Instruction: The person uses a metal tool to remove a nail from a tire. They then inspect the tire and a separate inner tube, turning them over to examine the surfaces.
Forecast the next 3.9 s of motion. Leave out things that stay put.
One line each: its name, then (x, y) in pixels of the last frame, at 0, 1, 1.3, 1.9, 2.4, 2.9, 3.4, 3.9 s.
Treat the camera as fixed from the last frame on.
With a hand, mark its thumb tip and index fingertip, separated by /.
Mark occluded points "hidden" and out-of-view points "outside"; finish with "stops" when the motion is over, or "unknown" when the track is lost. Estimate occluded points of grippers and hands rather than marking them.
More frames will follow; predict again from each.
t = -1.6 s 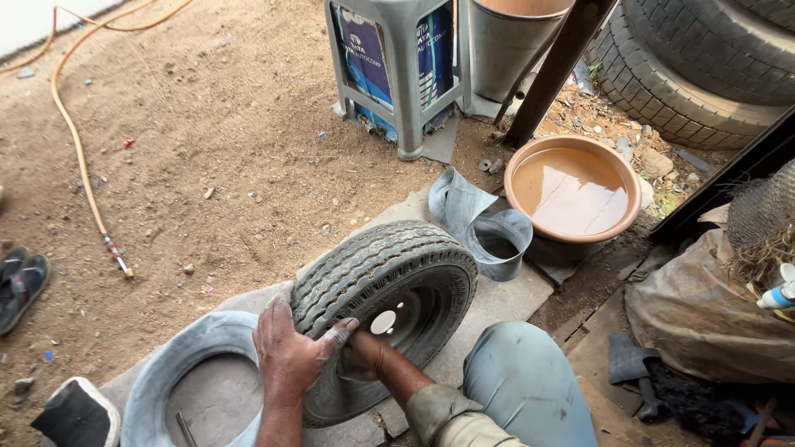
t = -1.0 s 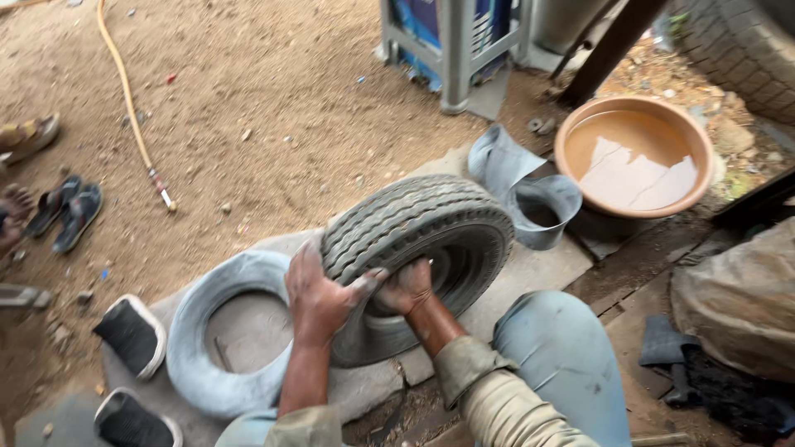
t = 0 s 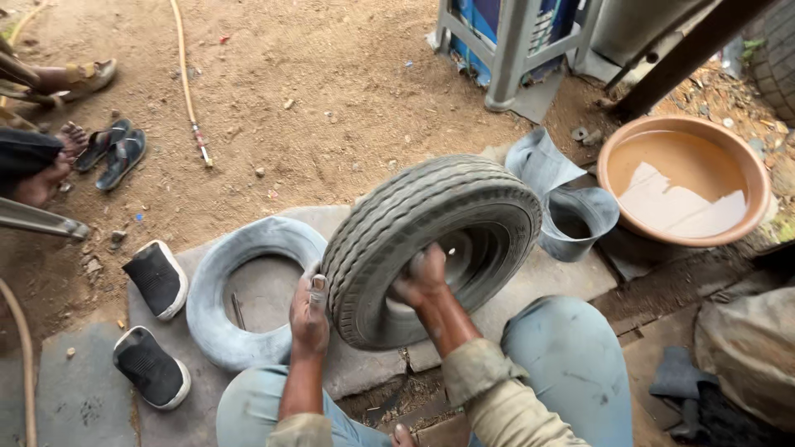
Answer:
small treaded tire on a metal rim: (431, 252) (425, 274) (419, 273) (418, 266) (411, 277) (393, 286) (395, 248) (405, 232)
left hand: (317, 279)/(319, 260) (372, 244)/(373, 260) (368, 252)/(392, 245) (366, 256)/(407, 263) (349, 261)/(375, 245) (330, 231)/(370, 216) (351, 231)/(371, 220) (364, 226)/(389, 224)
right hand: (426, 224)/(390, 220) (452, 249)/(402, 245) (450, 236)/(417, 230) (440, 231)/(415, 235) (436, 244)/(418, 237) (430, 229)/(413, 237) (434, 221)/(436, 223) (452, 221)/(434, 214)

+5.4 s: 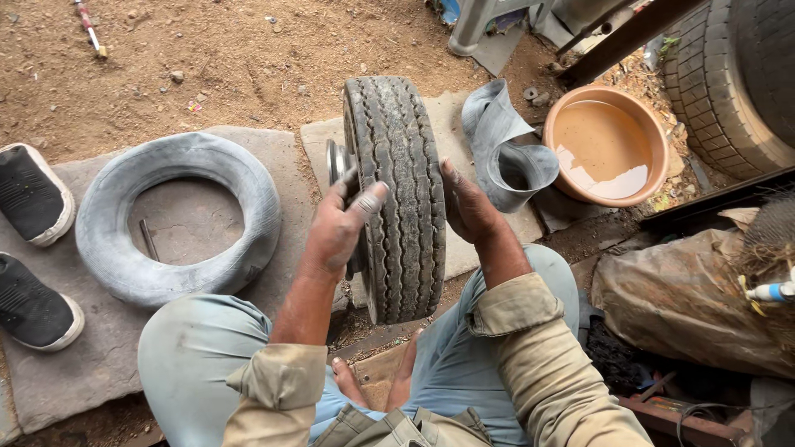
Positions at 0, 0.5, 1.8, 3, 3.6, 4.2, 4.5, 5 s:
small treaded tire on a metal rim: (395, 199) (393, 199) (387, 187) (384, 218) (399, 206) stops
left hand: (380, 190)/(365, 168) (375, 184)/(371, 170) (359, 151)/(356, 147) (319, 136)/(349, 145) (389, 206)/(362, 175) (354, 205)/(357, 193) (361, 222)/(360, 208) (369, 220)/(360, 210)
right hand: (447, 162)/(414, 159) (445, 162)/(412, 163) (448, 158)/(431, 162) (429, 165)/(397, 168) (446, 167)/(410, 159) (454, 176)/(423, 167) (460, 171)/(422, 163) (462, 170)/(422, 163)

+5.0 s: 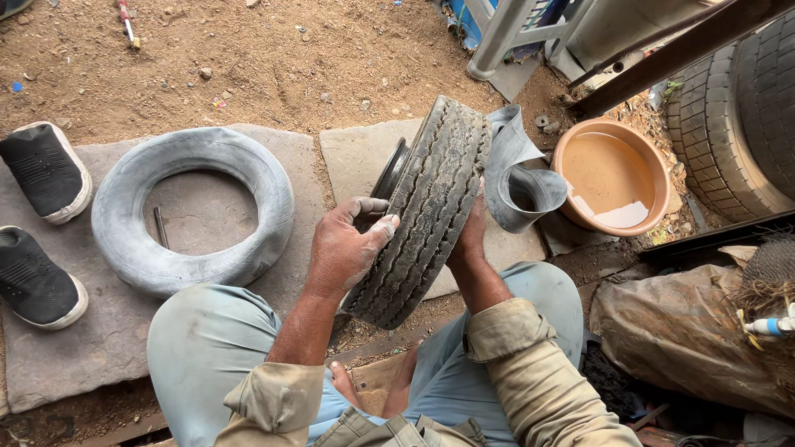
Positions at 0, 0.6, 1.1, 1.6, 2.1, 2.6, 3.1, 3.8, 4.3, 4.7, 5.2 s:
small treaded tire on a metal rim: (416, 212) (414, 213) (409, 206) (417, 204) (399, 233) (418, 206) (417, 199) (409, 163) (416, 185) (407, 207) (403, 216)
left hand: (395, 220)/(386, 210) (391, 214)/(382, 203) (372, 196)/(377, 204) (361, 212)/(387, 220) (364, 174)/(395, 191) (445, 298)/(359, 217) (385, 278)/(340, 178) (335, 226)/(301, 221) (345, 216)/(344, 230) (351, 230)/(352, 236) (357, 229)/(322, 227)
right hand: (484, 182)/(445, 171) (476, 183)/(448, 176) (476, 187)/(444, 179) (463, 203)/(426, 212) (471, 181)/(418, 194) (469, 179)/(440, 173) (490, 170)/(498, 150) (502, 170)/(506, 136) (504, 188)/(501, 198) (498, 230)/(471, 225) (483, 220)/(477, 222)

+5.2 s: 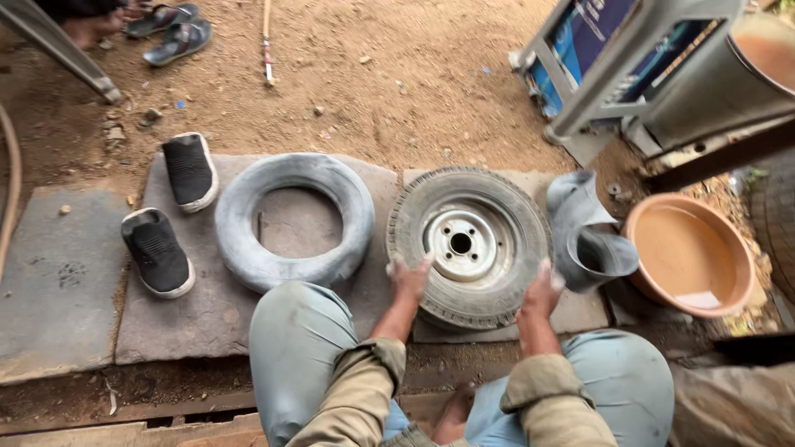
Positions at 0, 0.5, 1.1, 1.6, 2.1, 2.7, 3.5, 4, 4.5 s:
small treaded tire on a metal rim: (468, 247) (476, 233) stops
gray rubber inner tube: (294, 222) (294, 222) (303, 207) (382, 171) (466, 210) (482, 221) (474, 213) (468, 209) (491, 216)
left hand: (430, 248)/(396, 243) (496, 230)/(491, 218) (348, 243)/(343, 244) (365, 151)/(351, 164) (431, 147)/(437, 160) (462, 226)/(454, 199) (461, 220)/(442, 207) (452, 214)/(442, 208) (450, 197)/(459, 198)
right hand: (551, 257)/(543, 260) (447, 257)/(452, 254) (479, 265)/(479, 260) (456, 274)/(459, 259) (504, 312)/(471, 259) (484, 279)/(471, 255) (481, 294)/(463, 266) (479, 301)/(465, 265) (516, 278)/(491, 239)

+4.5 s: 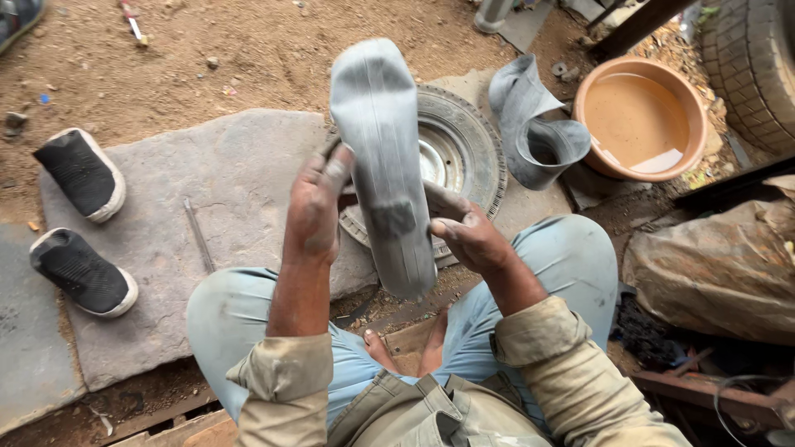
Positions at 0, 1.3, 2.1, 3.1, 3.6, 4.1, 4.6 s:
gray rubber inner tube: (383, 169) (381, 213) (388, 218) (351, 210) (348, 207) (360, 197) (370, 212)
left hand: (345, 152)/(363, 149) (335, 145)/(359, 141) (406, 221)/(383, 163) (343, 166)/(344, 152) (329, 157)/(339, 150) (344, 176)/(360, 159) (346, 192)/(362, 165)
right hand: (439, 224)/(413, 183) (449, 203)/(410, 197) (448, 217)/(410, 212) (410, 254)/(394, 246) (416, 269)/(389, 252) (410, 243)/(399, 237) (422, 176)/(391, 177)

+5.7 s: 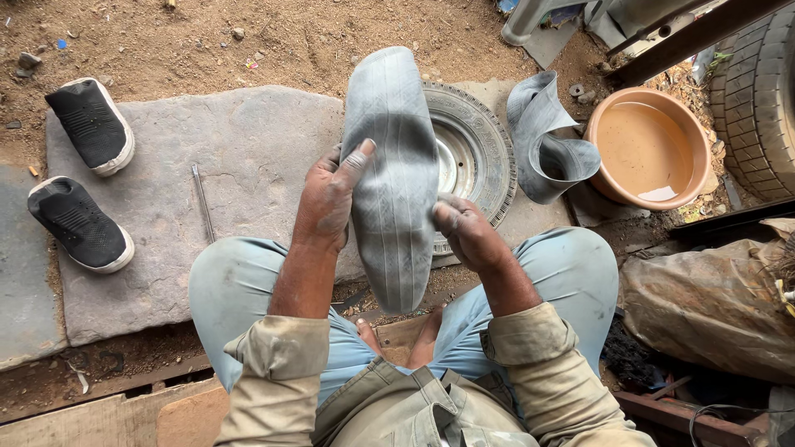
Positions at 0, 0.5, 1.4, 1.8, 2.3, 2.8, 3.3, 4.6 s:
gray rubber inner tube: (391, 179) (385, 183) (392, 176) (388, 191) (402, 185) (406, 173) (398, 167) (415, 186)
left hand: (366, 148)/(374, 145) (358, 148)/(388, 148) (366, 131)/(387, 136) (364, 135)/(384, 126) (395, 176)/(409, 159) (405, 212)/(401, 189) (398, 184)/(396, 168) (434, 210)/(402, 153)
right hand: (442, 209)/(423, 209) (425, 227)/(412, 193) (435, 270)/(401, 220) (434, 257)/(404, 204) (436, 225)/(421, 192) (441, 204)/(437, 172) (431, 216)/(429, 193) (482, 194)/(455, 186)

